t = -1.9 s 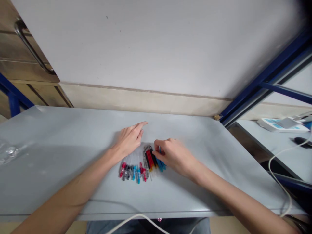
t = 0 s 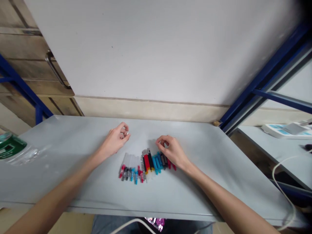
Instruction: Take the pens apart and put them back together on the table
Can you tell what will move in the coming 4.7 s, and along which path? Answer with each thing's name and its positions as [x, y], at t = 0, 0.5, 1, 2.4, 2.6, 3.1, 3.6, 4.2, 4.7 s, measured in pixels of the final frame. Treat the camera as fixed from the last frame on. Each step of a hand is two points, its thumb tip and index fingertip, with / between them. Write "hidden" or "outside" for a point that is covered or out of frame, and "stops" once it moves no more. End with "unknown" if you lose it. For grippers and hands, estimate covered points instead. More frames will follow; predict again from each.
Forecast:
clear pen barrel with pink clicker: [123, 168] [123, 168] [123, 168] [138, 135] [140, 138] [140, 138] stops
black ink refill: [151, 160] [151, 160] [151, 160] [158, 144] [168, 141] [169, 139] [171, 138] [178, 134] hidden
pink pen grip section: [174, 166] [174, 166] [174, 166] [174, 166] [174, 166] [174, 166] [174, 166] [174, 166] [173, 155]
pink pen grip section: [169, 164] [169, 164] [169, 164] [169, 164] [169, 164] [169, 164] [169, 164] [169, 164] [170, 155]
left hand: [130, 136]/[128, 134] [128, 142]/[123, 148] [125, 139]/[123, 140] [140, 135]/[140, 136] [143, 139]/[146, 139] stops
right hand: [160, 144]/[157, 146] [161, 141]/[160, 143] [167, 139]/[163, 137] [159, 136]/[161, 140] [169, 131]/[170, 137] [170, 131]/[172, 137] [174, 131]/[176, 134] [176, 126]/[178, 129] [175, 158]/[178, 154]

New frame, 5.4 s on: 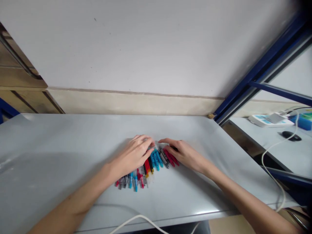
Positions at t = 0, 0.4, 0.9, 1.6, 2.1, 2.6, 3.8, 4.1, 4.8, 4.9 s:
clear pen barrel with pink clicker: hidden hidden [144, 141] [138, 140] [136, 136] [133, 132] hidden hidden hidden hidden
black ink refill: hidden hidden [167, 137] [155, 134] [146, 140] [139, 130] [142, 132] [140, 132] stops
pink pen grip section: [175, 160] [177, 162] [173, 167] stops
pink pen grip section: [170, 158] [171, 162] stops
left hand: [153, 149]/[155, 148] [155, 149]/[156, 150] [148, 141]/[151, 139] [143, 140]/[145, 139] [147, 141]/[147, 144] [135, 132]/[139, 131] [137, 136]/[137, 140] [135, 134]/[138, 138] [133, 135]/[136, 138] [132, 136]/[136, 138]
right hand: [167, 146]/[159, 145] [168, 151]/[160, 152] [166, 120]/[160, 131] [163, 127]/[160, 131] [148, 138]/[149, 142] [172, 146]/[176, 149] [148, 154]/[145, 156] [143, 153]/[140, 160] [142, 152]/[140, 158] [143, 148]/[141, 154]

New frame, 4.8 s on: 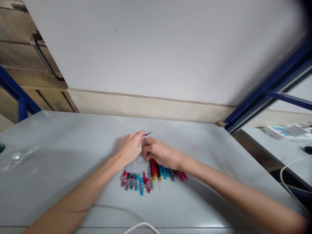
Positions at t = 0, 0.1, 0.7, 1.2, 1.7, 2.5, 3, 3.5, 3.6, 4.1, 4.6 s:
black ink refill: [148, 134] [148, 135] [152, 141] [151, 142] [153, 142] [154, 142] [152, 141] [149, 141] [150, 140] hidden hidden
pink pen grip section: [184, 175] [184, 175] [184, 175] [184, 175] [184, 175] [184, 175] [184, 175] [184, 175] [183, 168] [190, 132] [167, 138]
left hand: [142, 137]/[144, 140] [141, 138]/[145, 141] [148, 142]/[152, 144] [149, 142]/[153, 144] [150, 143]/[153, 144] [154, 143]/[153, 147] [150, 140]/[150, 143] [149, 141]/[151, 141] [150, 141]/[151, 142] [153, 143]/[155, 144] [153, 142]/[156, 142]
right hand: [150, 155]/[149, 161] [152, 151]/[150, 157] [162, 139]/[160, 140] [162, 141]/[159, 143] [162, 141]/[159, 142] [160, 142]/[159, 145] [167, 175]/[157, 150] [187, 177]/[169, 152] [187, 176]/[169, 153] [191, 121]/[183, 133] [169, 134]/[165, 139]

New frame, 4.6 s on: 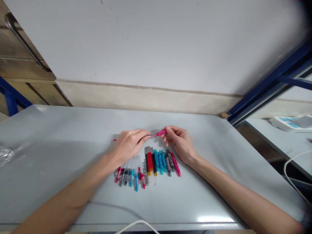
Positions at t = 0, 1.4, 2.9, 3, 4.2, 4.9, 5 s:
clear pen barrel with pink clicker: [117, 140] [148, 136] [150, 136] [150, 136] [153, 133] [145, 133] [145, 133]
left hand: [149, 136]/[152, 136] [148, 138]/[155, 129] [154, 139]/[153, 134] [153, 139]/[152, 136] [149, 136]/[152, 132] [138, 130]/[138, 125] [128, 134]/[125, 135]
right hand: [166, 127]/[161, 133] [161, 138]/[157, 137] [164, 134]/[162, 136] [165, 134]/[164, 138] [164, 131]/[165, 136] [168, 131]/[165, 130] [167, 135]/[164, 136]

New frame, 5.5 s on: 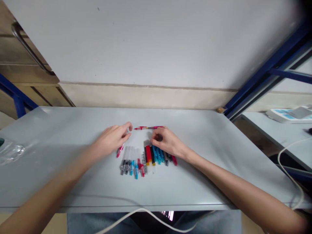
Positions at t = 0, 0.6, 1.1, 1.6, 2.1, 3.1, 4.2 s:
clear pen barrel with pink clicker: [121, 148] [127, 128] [130, 131] [134, 130] [133, 126] [142, 127] [134, 127]
black ink refill: [153, 155] [153, 155] [152, 155] [153, 156] [167, 125] [151, 130] [143, 126]
left hand: [132, 133]/[132, 133] [139, 127]/[139, 129] [142, 131]/[142, 131] [143, 132]/[141, 129] [139, 128]/[141, 129] [146, 132]/[150, 130] [139, 129]/[140, 133]
right hand: [153, 140]/[157, 143] [152, 142]/[155, 143] [151, 136]/[152, 141] [151, 135]/[153, 139] [166, 114]/[169, 121] [159, 126]/[159, 129] [167, 152]/[160, 139]

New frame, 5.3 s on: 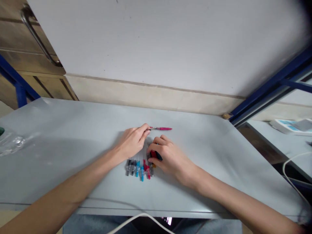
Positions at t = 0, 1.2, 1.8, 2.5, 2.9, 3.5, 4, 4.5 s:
clear pen barrel with pink clicker: [147, 129] [149, 135] [124, 138] [122, 139] [121, 138] [135, 134] stops
black ink refill: [151, 127] [152, 134] hidden hidden hidden hidden hidden hidden
pink pen grip section: [183, 160] [183, 160] [183, 160] [183, 160] [191, 175] [164, 128] stops
small metal pen spring: hidden [162, 132] [157, 140] hidden hidden hidden hidden hidden
left hand: [148, 131]/[149, 135] [151, 134]/[153, 137] [157, 142]/[151, 146] [154, 139]/[153, 141] [152, 137]/[152, 139] [151, 136]/[151, 136] [150, 133]/[152, 133] [151, 134]/[154, 134]
right hand: [151, 157]/[149, 157] [165, 131]/[165, 132] [160, 137]/[161, 142] [186, 150]/[180, 139] [192, 172]/[188, 177] [170, 127]/[167, 129] [169, 127]/[166, 131] [170, 127]/[168, 134]

